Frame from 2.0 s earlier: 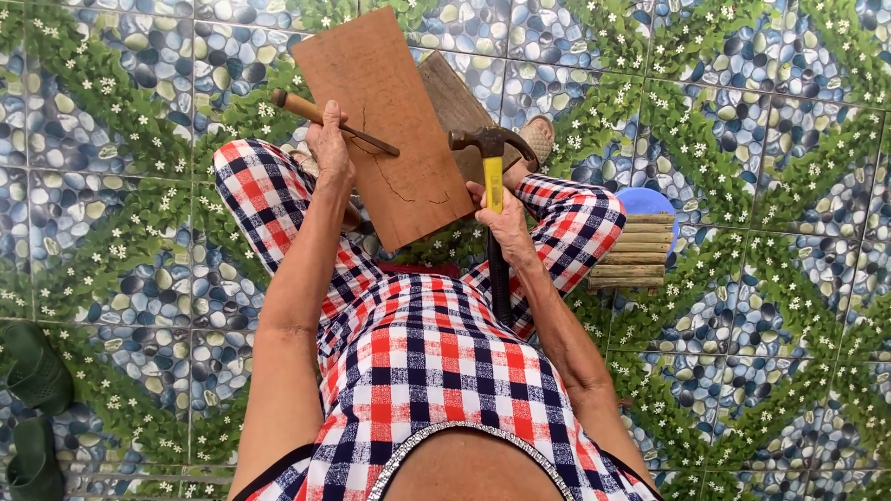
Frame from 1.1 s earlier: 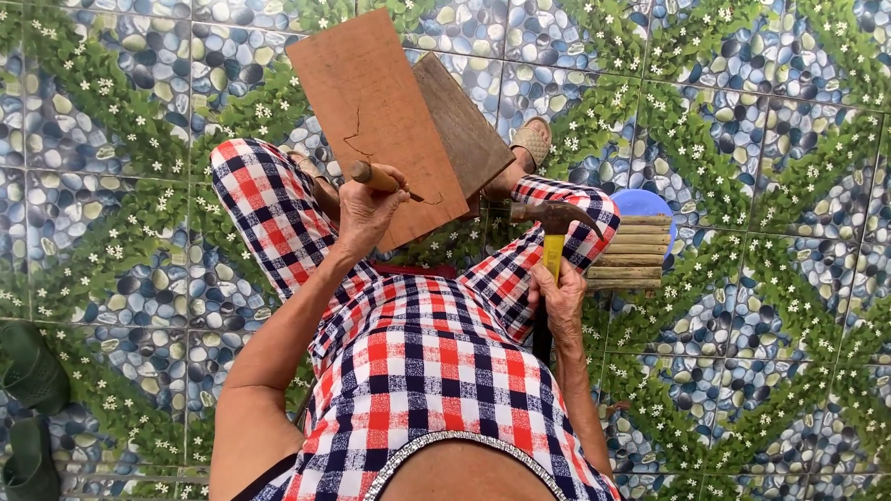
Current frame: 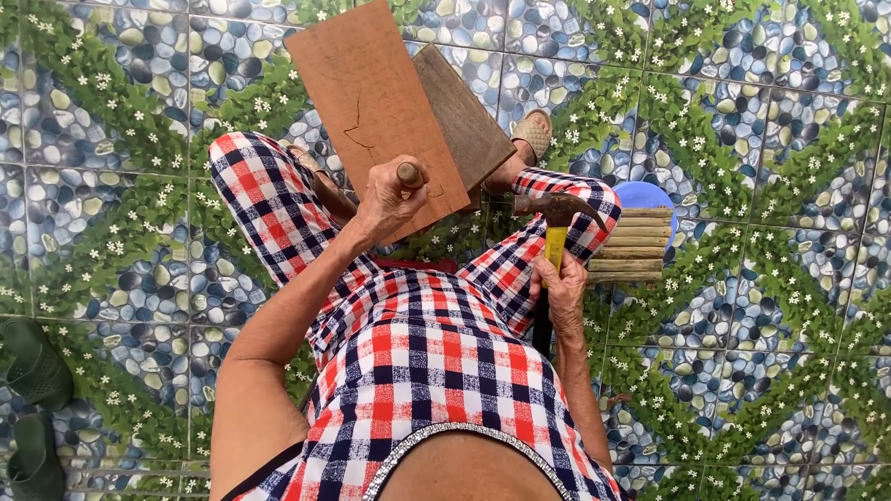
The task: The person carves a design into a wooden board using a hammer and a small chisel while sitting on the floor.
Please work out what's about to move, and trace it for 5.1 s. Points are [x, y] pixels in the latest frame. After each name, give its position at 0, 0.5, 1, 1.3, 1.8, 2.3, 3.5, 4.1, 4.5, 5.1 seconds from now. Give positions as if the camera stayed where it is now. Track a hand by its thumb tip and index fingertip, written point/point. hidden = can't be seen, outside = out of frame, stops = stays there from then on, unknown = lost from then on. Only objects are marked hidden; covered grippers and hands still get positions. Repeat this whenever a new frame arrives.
claw hammer with yellow and black handle: [553, 255] [552, 254] [552, 254] [552, 254] [552, 254] [551, 248] [522, 228] stops
small wooden-handled chisel: [408, 178] [413, 179] [416, 180] [417, 180] [419, 180] [420, 178] [434, 181] stops
left hand: [427, 179]/[413, 189] [424, 186]/[425, 184] [425, 186]/[424, 188] [424, 185]/[424, 190] [424, 187]/[426, 187] [429, 185]/[431, 185] stops
right hand: [539, 257]/[540, 266] [538, 256]/[540, 267] [538, 255]/[539, 268] [538, 255]/[538, 269] [539, 255]/[540, 269] [538, 247]/[535, 266] [508, 233]/[506, 227] [512, 230]/[514, 221] stops

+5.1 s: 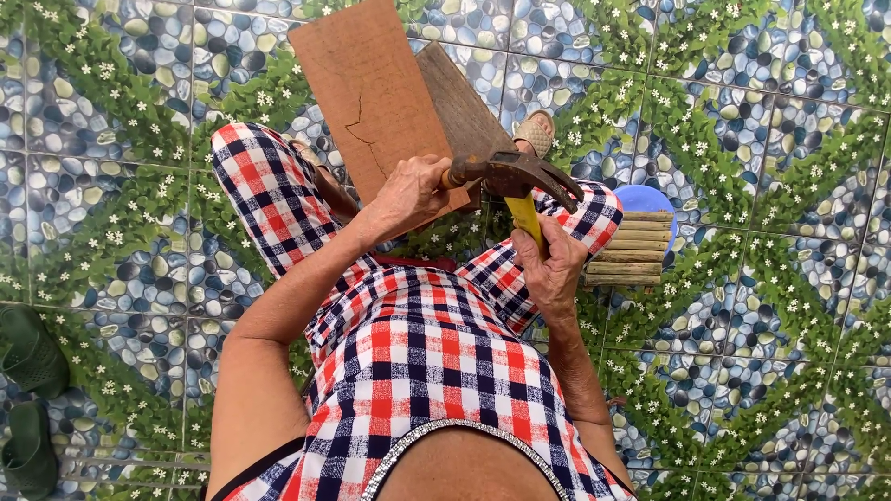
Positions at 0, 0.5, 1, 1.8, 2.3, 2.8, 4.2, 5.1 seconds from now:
claw hammer with yellow and black handle: [528, 224] [527, 222] [529, 220] [529, 217] [532, 214] [535, 227] [539, 231] [555, 231]
right hand: [515, 227]/[517, 220] [514, 226]/[516, 220] [516, 222]/[517, 218] [517, 221]/[517, 216] [526, 221]/[529, 209] [525, 235]/[533, 221] [533, 240]/[536, 223] [545, 237]/[548, 228]

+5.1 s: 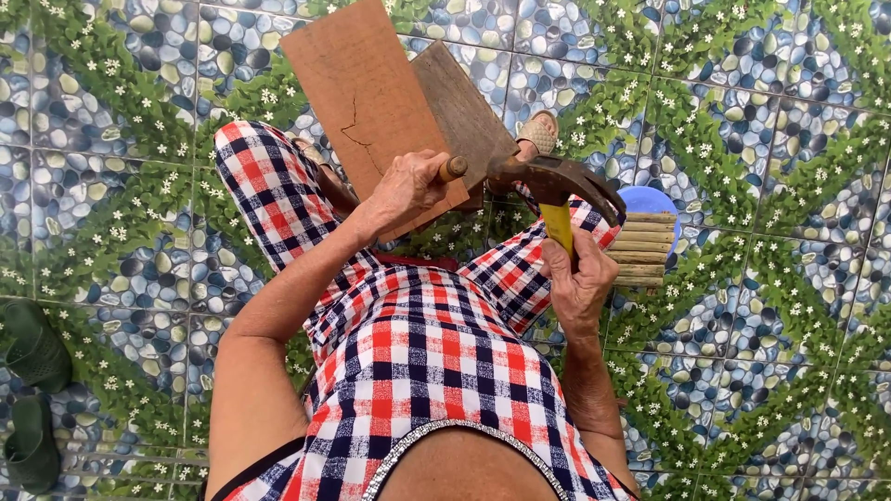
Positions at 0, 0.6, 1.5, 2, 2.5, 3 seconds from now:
claw hammer with yellow and black handle: [558, 231] [529, 219] [544, 218] [494, 195] [507, 208] [507, 216]
small wooden-handled chisel: [440, 174] [436, 174] [344, 128] [336, 146] [369, 149] [400, 140]
reddish-brown wooden board: [374, 117] [374, 117] [374, 117] [372, 115] [396, 118] [400, 115]
left hand: [446, 182]/[441, 178] [442, 181]/[440, 177] [356, 112]/[359, 115] [333, 127]/[338, 144] [377, 124]/[377, 147] [413, 153]/[391, 151]
right hand: [548, 237]/[551, 228] [521, 225]/[525, 213] [513, 224]/[525, 226] [476, 212]/[476, 198] [489, 225]/[495, 216] [494, 235]/[497, 223]

